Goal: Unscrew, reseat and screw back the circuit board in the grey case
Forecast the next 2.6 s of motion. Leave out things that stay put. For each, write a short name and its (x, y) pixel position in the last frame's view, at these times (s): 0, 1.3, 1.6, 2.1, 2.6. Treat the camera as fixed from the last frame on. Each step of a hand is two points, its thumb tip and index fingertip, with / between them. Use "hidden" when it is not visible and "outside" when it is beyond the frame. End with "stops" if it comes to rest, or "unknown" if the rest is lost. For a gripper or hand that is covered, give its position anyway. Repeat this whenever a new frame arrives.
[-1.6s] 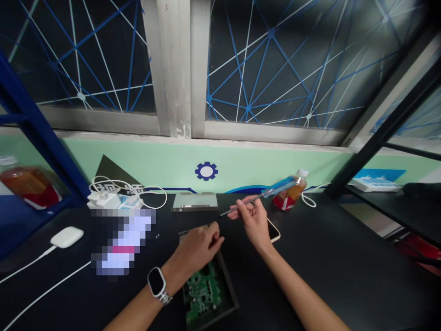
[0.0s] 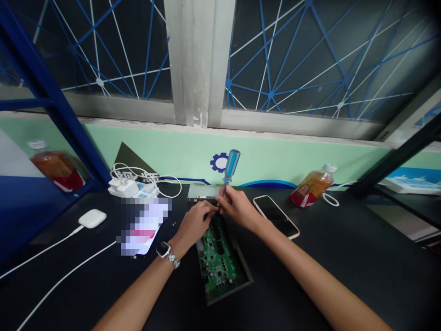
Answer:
left hand: (213, 213)/(223, 210) (221, 209)/(225, 205) (221, 208)/(226, 201) (221, 206)/(225, 202) (226, 206)/(223, 205)
right hand: (218, 198)/(219, 201) (219, 182)/(229, 189) (219, 182)/(225, 189) (218, 191)/(220, 194) (219, 194)/(216, 194)

